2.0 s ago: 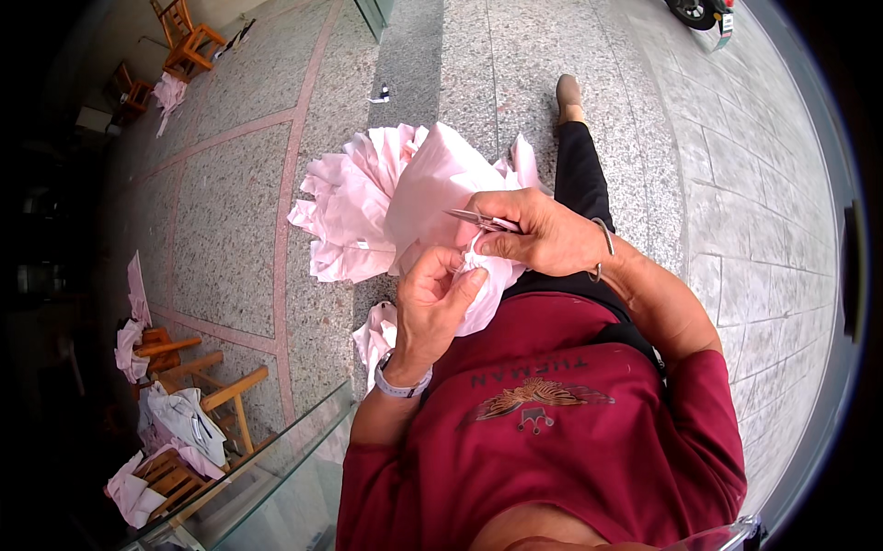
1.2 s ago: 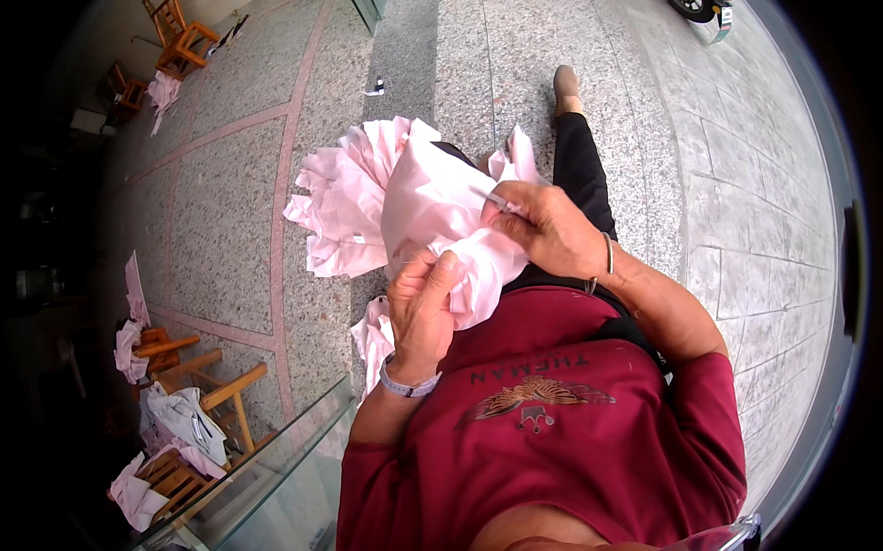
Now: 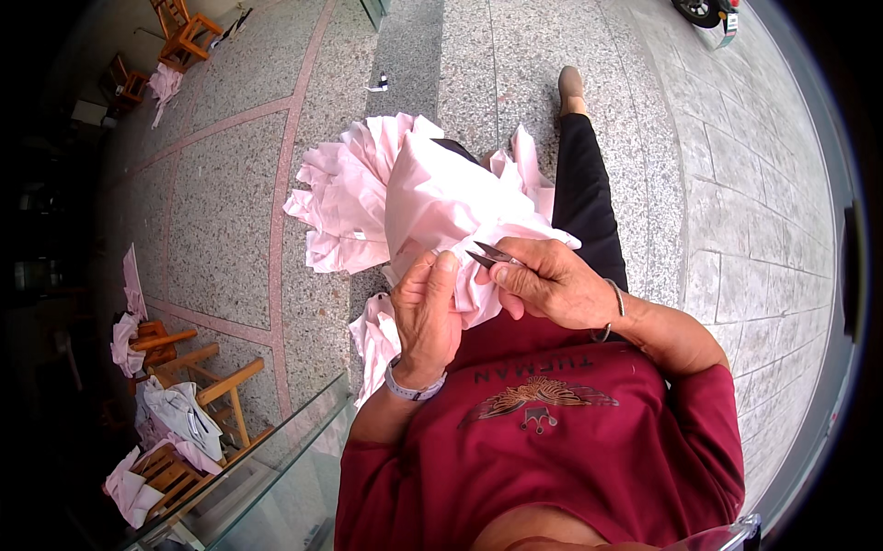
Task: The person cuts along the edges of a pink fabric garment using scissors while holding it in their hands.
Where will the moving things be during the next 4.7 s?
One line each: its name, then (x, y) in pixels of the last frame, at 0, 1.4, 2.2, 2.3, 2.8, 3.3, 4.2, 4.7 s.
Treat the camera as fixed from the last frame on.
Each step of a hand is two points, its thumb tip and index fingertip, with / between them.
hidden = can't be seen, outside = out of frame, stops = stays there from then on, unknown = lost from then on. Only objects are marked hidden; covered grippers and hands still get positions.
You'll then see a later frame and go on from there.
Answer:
small metal thread scissors: (497, 258) (495, 266) (492, 266) (493, 266) (494, 266) (491, 264) (502, 240) (460, 251)
left hand: (441, 259)/(465, 252) (443, 261)/(469, 269) (448, 263)/(470, 276) (447, 263)/(470, 273) (446, 263)/(469, 271) (447, 263)/(471, 276) (449, 262)/(467, 276) (490, 301)/(497, 286)
right hand: (499, 269)/(490, 287) (497, 277)/(491, 292) (495, 277)/(489, 290) (497, 278)/(490, 291) (495, 279)/(487, 290) (488, 276)/(491, 295) (492, 259)/(486, 245) (493, 262)/(452, 260)

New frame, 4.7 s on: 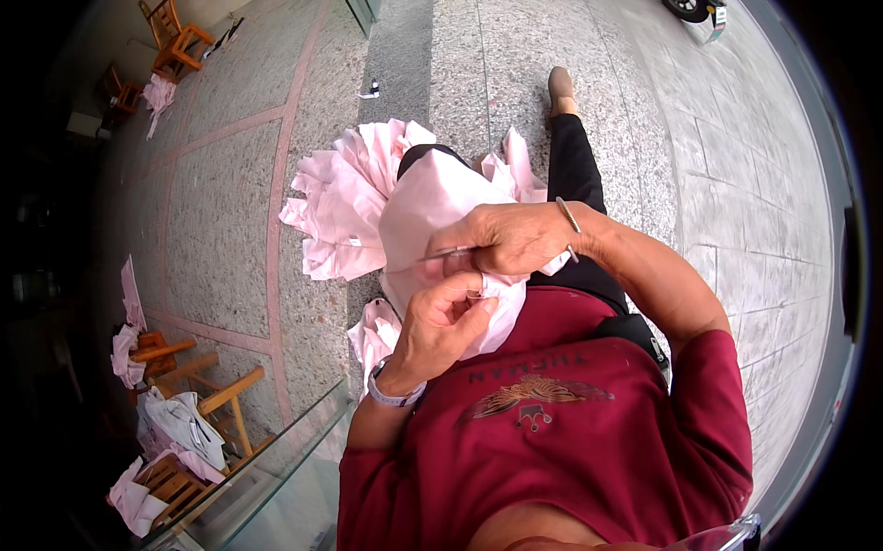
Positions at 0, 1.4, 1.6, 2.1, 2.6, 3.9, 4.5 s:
small metal thread scissors: (453, 253) (489, 274) (492, 271) (490, 269) (479, 265) (487, 273) (486, 273)
pink fabric garment: (435, 216) (461, 216) stops
left hand: (485, 302)/(491, 286) (446, 272)/(418, 226) (446, 273)/(418, 226) (448, 274)/(424, 227) (452, 275)/(436, 231) (449, 274)/(421, 230) (451, 274)/(421, 230)
right hand: (486, 263)/(445, 263) (498, 288)/(496, 300) (500, 284)/(493, 295) (497, 282)/(493, 292) (487, 279)/(498, 284) (495, 282)/(478, 285) (495, 282)/(480, 288)

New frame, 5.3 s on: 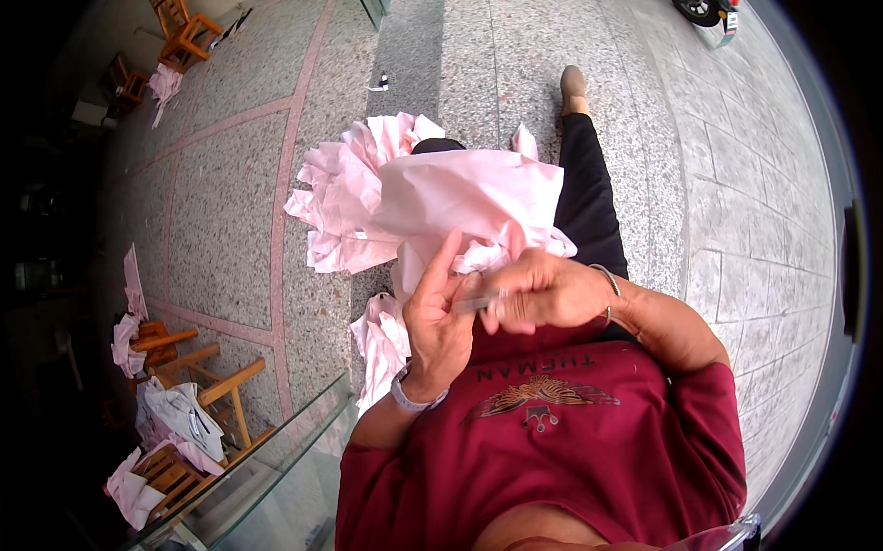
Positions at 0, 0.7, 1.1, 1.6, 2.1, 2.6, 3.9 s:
small metal thread scissors: (477, 302) (501, 267) (501, 268) (506, 269) (505, 266) (503, 267) (510, 251)
left hand: (471, 280)/(450, 232) (460, 275)/(430, 225) (459, 276)/(432, 226) (459, 276)/(434, 226) (460, 276)/(431, 226) (460, 276)/(435, 226) (464, 275)/(439, 223)
right hand: (494, 311)/(499, 330) (509, 278)/(503, 296) (508, 279)/(497, 291) (513, 279)/(496, 291) (513, 276)/(505, 294) (512, 277)/(499, 293) (507, 276)/(506, 263)

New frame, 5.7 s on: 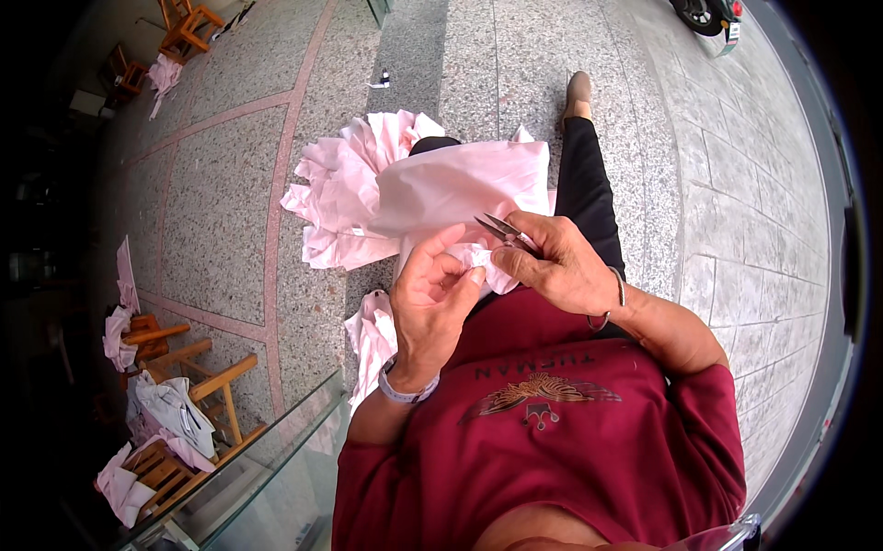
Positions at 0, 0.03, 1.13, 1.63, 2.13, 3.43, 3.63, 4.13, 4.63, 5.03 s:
small metal thread scissors: (508, 234) (507, 234) (512, 277) (513, 277) (511, 275) (522, 210) (514, 215) (471, 199) (494, 217) (472, 256)
pink fabric garment: (464, 200) (464, 199) (469, 203) (469, 203) (469, 203) (460, 208) (461, 208) (448, 222) stops
left hand: (476, 273)/(457, 229) (475, 274)/(456, 229) (471, 275)/(450, 234) (472, 277)/(451, 235) (473, 277)/(452, 237) (469, 267)/(470, 271) (474, 265)/(478, 272) (445, 253)/(465, 273) (406, 247)/(433, 242) (405, 255)/(433, 246)
right hand: (500, 255)/(505, 254) (500, 255)/(505, 254) (520, 294)/(498, 278) (521, 294)/(499, 282) (518, 293)/(498, 281) (510, 228)/(515, 230) (502, 236)/(506, 231) (465, 223)/(459, 206) (482, 240)/(477, 233) (466, 274)/(467, 280)

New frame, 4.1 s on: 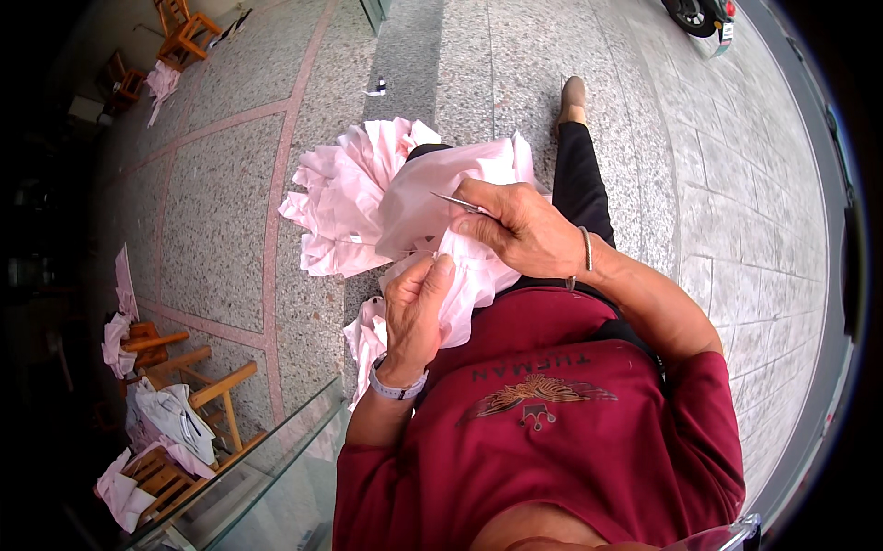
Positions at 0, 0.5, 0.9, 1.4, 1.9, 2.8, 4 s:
small metal thread scissors: (466, 205) (490, 222) (469, 260) (470, 252) (477, 254) (476, 259) (491, 245)
left hand: (442, 258)/(462, 278) (404, 253)/(430, 248) (403, 261)/(430, 252) (429, 284)/(447, 257) (450, 271)/(454, 255) (448, 275)/(454, 263) (435, 268)/(434, 259)
right hand: (461, 228)/(455, 212) (478, 245)/(473, 238) (463, 278)/(464, 284) (460, 262)/(456, 249) (472, 269)/(465, 252) (476, 268)/(474, 260) (496, 252)/(481, 249)

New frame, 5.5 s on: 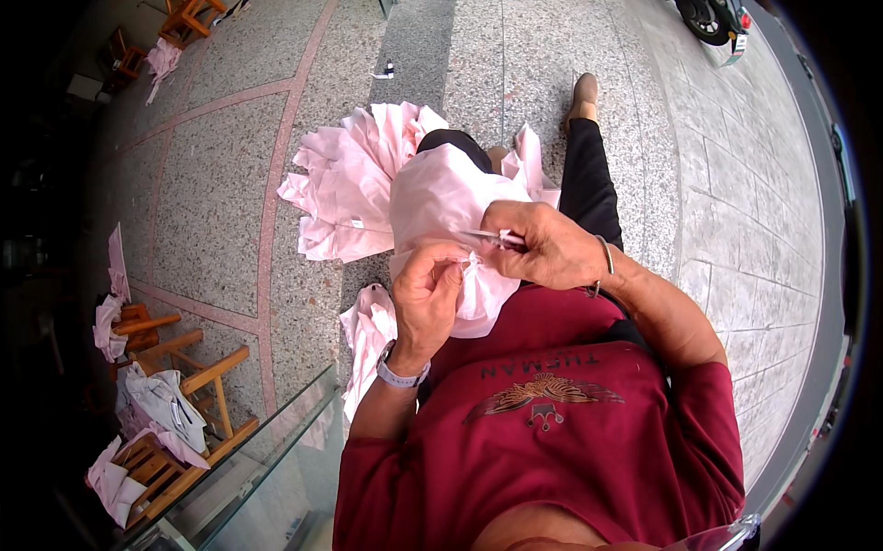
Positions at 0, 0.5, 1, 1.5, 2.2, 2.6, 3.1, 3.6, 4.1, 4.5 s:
small metal thread scissors: (495, 238) (478, 245) (497, 228) (502, 250) (506, 245) (509, 236) (506, 245) (509, 251) (527, 248) (509, 280)
left hand: (459, 263)/(462, 256) (463, 264)/(469, 255) (473, 267)/(459, 260) (470, 266)/(467, 256) (470, 269)/(470, 253) (475, 264)/(480, 265) (479, 269)/(479, 268) (481, 273)/(476, 267) (471, 273)/(472, 273) (475, 278)/(477, 273)
right hand: (495, 261)/(484, 246) (483, 268)/(473, 256) (493, 256)/(498, 249) (494, 267)/(497, 257) (495, 264)/(500, 259) (502, 258)/(510, 250) (504, 268)/(505, 260) (511, 269)/(506, 253) (528, 269)/(526, 257) (526, 298)/(514, 279)

